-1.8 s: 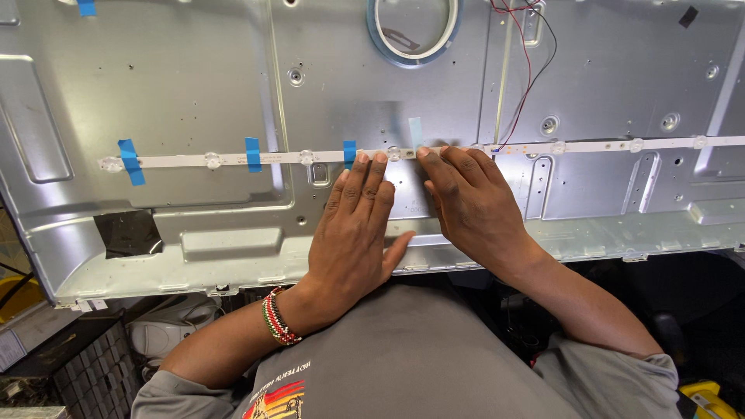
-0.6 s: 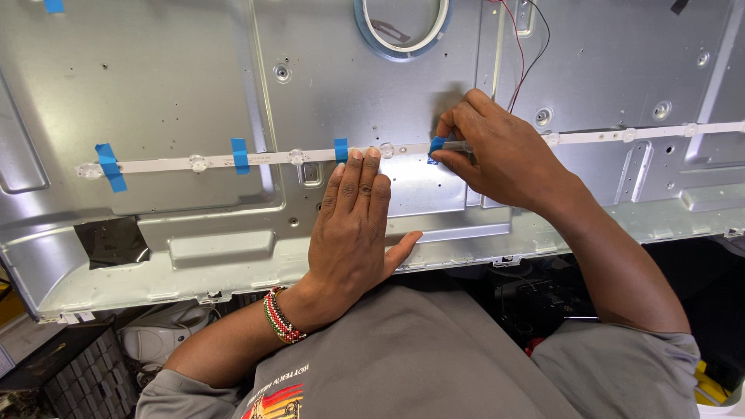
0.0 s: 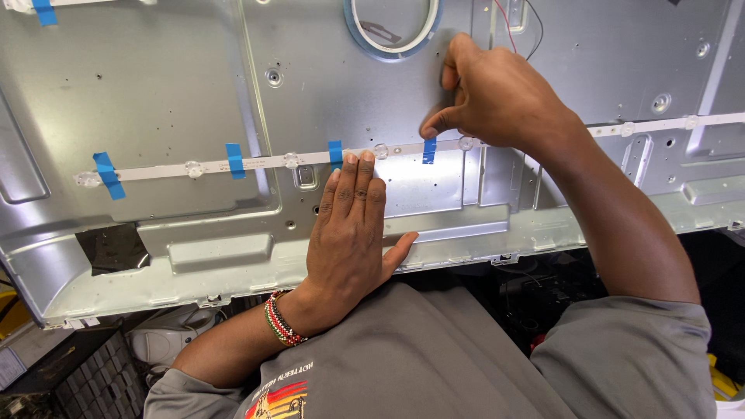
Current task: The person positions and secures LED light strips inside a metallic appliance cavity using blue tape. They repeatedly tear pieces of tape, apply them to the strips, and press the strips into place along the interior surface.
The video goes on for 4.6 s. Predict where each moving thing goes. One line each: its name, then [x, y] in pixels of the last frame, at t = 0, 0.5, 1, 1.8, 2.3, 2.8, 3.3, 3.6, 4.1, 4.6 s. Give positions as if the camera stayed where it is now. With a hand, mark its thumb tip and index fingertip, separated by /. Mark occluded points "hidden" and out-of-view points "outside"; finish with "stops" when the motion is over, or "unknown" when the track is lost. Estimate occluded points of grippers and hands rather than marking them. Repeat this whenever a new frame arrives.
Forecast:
roll of blue tape: [392, 19] [392, 19] outside [427, 220] [459, 373] [468, 389] [468, 339] [466, 331] [484, 338] [483, 339]
small metal scalpel blade: [381, 33] [381, 33] [381, 33] [381, 33] [381, 33] [368, 36] [404, 73] [441, 167] [504, 329] [498, 323]
left hand: [418, 231]/[378, 171] [414, 219]/[389, 178] [402, 250]/[392, 225] [404, 293]/[388, 276] [455, 380]/[453, 359] outside/[484, 408] [489, 355]/[486, 333] [476, 333]/[472, 314] [499, 333]/[497, 329] [508, 341]/[498, 330]
right hand: [424, 140]/[454, 92] [426, 185]/[442, 102] [417, 64]/[407, 41] [465, 244]/[449, 235] [450, 172]/[425, 169] [379, 48]/[388, 51] [430, 89]/[420, 81] [546, 294]/[531, 290] [531, 338]/[528, 338] [525, 329]/[510, 322]

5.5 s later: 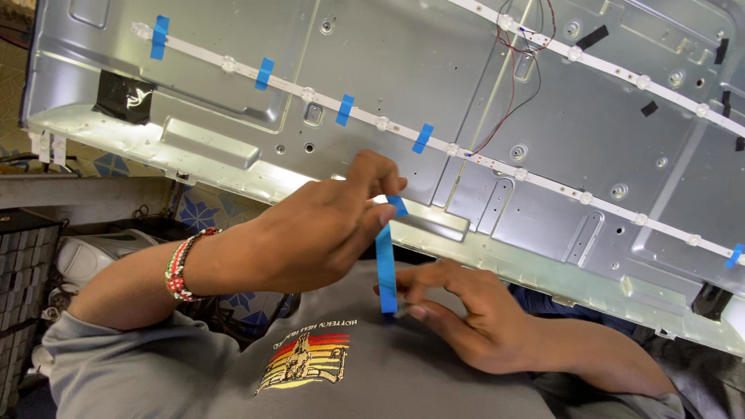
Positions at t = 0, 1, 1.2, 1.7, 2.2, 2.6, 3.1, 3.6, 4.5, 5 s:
roll of blue tape: [385, 274] [443, 58] stops
piece of blue tape: [397, 206] [369, 145] [375, 141] [541, 167] [529, 169] [513, 169] [547, 175] [538, 173] [533, 171] [541, 165]
left hand: [390, 213]/[388, 194] [352, 227]/[347, 157] [366, 232]/[354, 155] [385, 180]/[354, 113] [468, 234]/[472, 162] [479, 232]/[484, 157] [482, 225]/[484, 156] [499, 234]/[496, 166] [480, 224]/[484, 163] [471, 207]/[481, 159]
right hand: [423, 297]/[419, 292] [406, 119]/[398, 107] [405, 152]/[402, 135] [544, 160]/[551, 160] [527, 204]/[534, 186] [518, 200]/[522, 180] [542, 204]/[546, 190] [532, 199]/[543, 190] [525, 200]/[541, 186] [533, 195]/[549, 184]

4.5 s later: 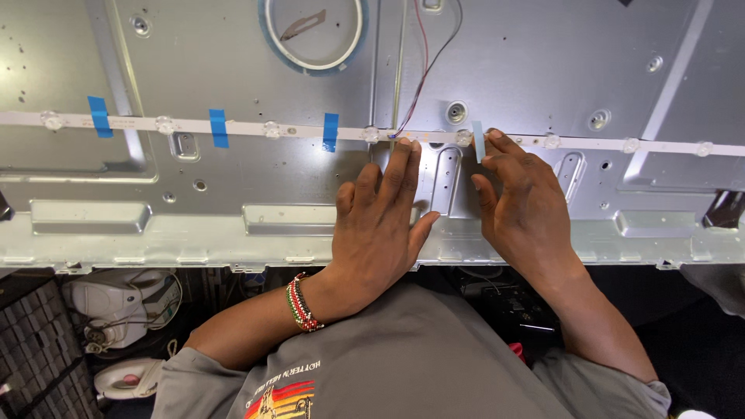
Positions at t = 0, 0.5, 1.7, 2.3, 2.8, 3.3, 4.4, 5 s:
piece of blue tape: [478, 141] [485, 134] [509, 144] [525, 135] [538, 128] [535, 133] [545, 121] [541, 127]
left hand: [432, 214]/[414, 148] [417, 197]/[410, 142] [442, 211]/[429, 151] [445, 211]/[430, 146] [447, 204]/[431, 147] [472, 204]/[442, 142] [394, 178]/[380, 133] [384, 143]/[385, 118]
right hand: [477, 178]/[490, 163] [483, 173]/[498, 161] [502, 175]/[512, 167] [541, 175]/[547, 154] [532, 167]/[538, 159] [533, 171]/[537, 164] [519, 173]/[540, 150] [516, 188]/[534, 157]

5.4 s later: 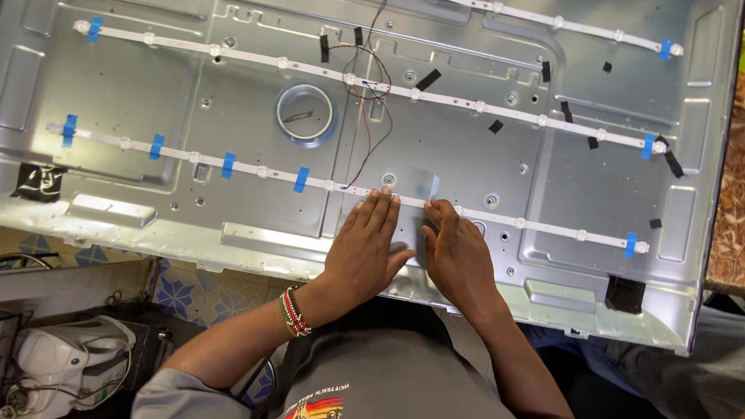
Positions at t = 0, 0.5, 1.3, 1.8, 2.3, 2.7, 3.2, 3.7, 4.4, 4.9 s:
piece of blue tape: [434, 187] [440, 184] [442, 181] [420, 211] [405, 207] [405, 199] [404, 197] [405, 196] [407, 202] [407, 202]
left hand: [413, 250]/[394, 197] [394, 236]/[382, 197] [412, 236]/[413, 203] [397, 242]/[406, 202] [386, 241]/[397, 200] [388, 245]/[405, 207] [408, 244]/[404, 203] [394, 236]/[404, 206] [348, 211]/[347, 193] [303, 145]/[303, 131]
right hand: [422, 227]/[432, 203] [424, 230]/[435, 206] [430, 225]/[444, 200] [429, 206]/[438, 205] [411, 195]/[417, 201] [408, 192]/[413, 195] [406, 190]/[415, 192] [404, 179]/[422, 181] [410, 173]/[421, 180] [394, 238]/[398, 238]

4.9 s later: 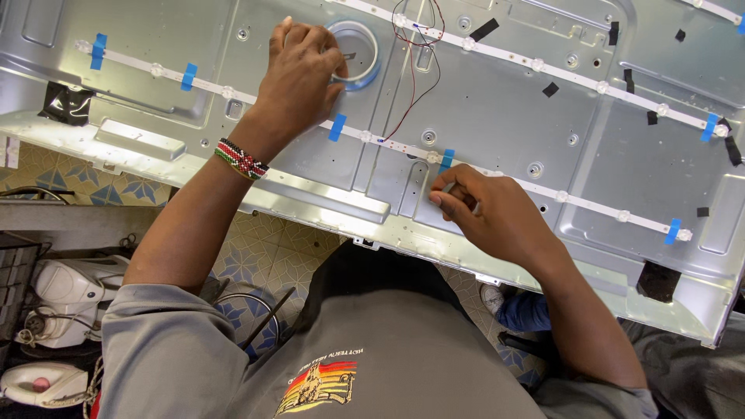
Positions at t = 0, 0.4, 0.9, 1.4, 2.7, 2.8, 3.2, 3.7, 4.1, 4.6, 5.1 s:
roll of blue tape: [350, 55] [472, 156] [448, 179] [460, 218] [353, 306] [349, 304] [352, 287] [369, 279] [369, 281] [362, 285] [364, 292]
small metal scalpel blade: [347, 57] [347, 57] [347, 57] [347, 57] [335, 64] [333, 66] [355, 137] [396, 272] [399, 280] [394, 268] [379, 295]
left hand: [342, 91]/[344, 74] [444, 203]/[450, 185] [453, 204]/[475, 192] [443, 247]/[461, 244] [352, 267]/[354, 276] [338, 269]/[346, 275] [373, 322]/[354, 260] [392, 326]/[378, 258] [390, 323]/[380, 268] [365, 276]/[364, 268] [367, 269]/[365, 267]
right hand: [435, 194]/[438, 195] [465, 202]/[459, 170] [453, 210]/[443, 207] [482, 214]/[486, 180] [345, 67]/[347, 65] [351, 66]/[354, 69] [370, 154]/[372, 148] [416, 265]/[405, 263] [411, 269]/[400, 279] [412, 266]/[400, 261] [403, 295]/[397, 294]

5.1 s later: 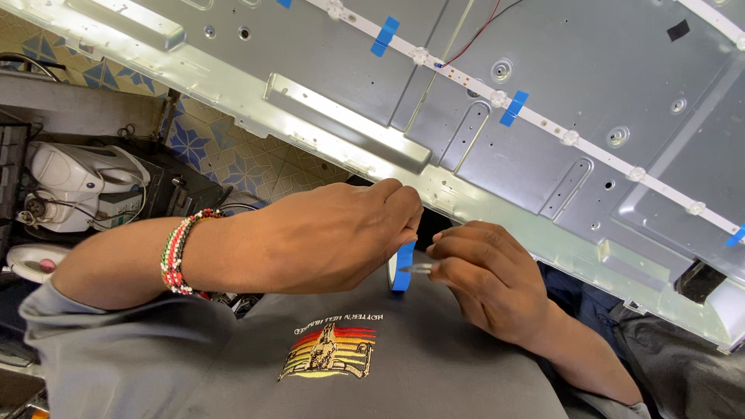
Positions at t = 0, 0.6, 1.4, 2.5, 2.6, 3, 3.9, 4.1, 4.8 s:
roll of blue tape: [400, 263] [401, 261] [400, 267] [406, 273] [408, 272] [408, 272] [411, 278] [409, 259] [395, 114]
small metal scalpel blade: [417, 269] [408, 252] [407, 264] [416, 274] [424, 272] [429, 267] [442, 249] [426, 224] [388, 160]
piece of blue tape: hidden hidden hidden hidden hidden hidden hidden [424, 229] [316, 51]
left hand: [409, 237]/[403, 231] [388, 230]/[399, 219] [397, 241]/[396, 220] [408, 240]/[393, 225] [412, 239]/[391, 224] [410, 239]/[396, 223] [423, 244]/[407, 233] [395, 233]/[404, 220] [336, 109]/[299, 77]
right hand: [445, 273]/[437, 269] [436, 254]/[426, 247] [440, 257]/[426, 250] [450, 262]/[426, 252] [455, 262]/[427, 252] [458, 259]/[429, 252] [469, 256]/[453, 248] [488, 259]/[482, 257] [405, 161]/[393, 159]

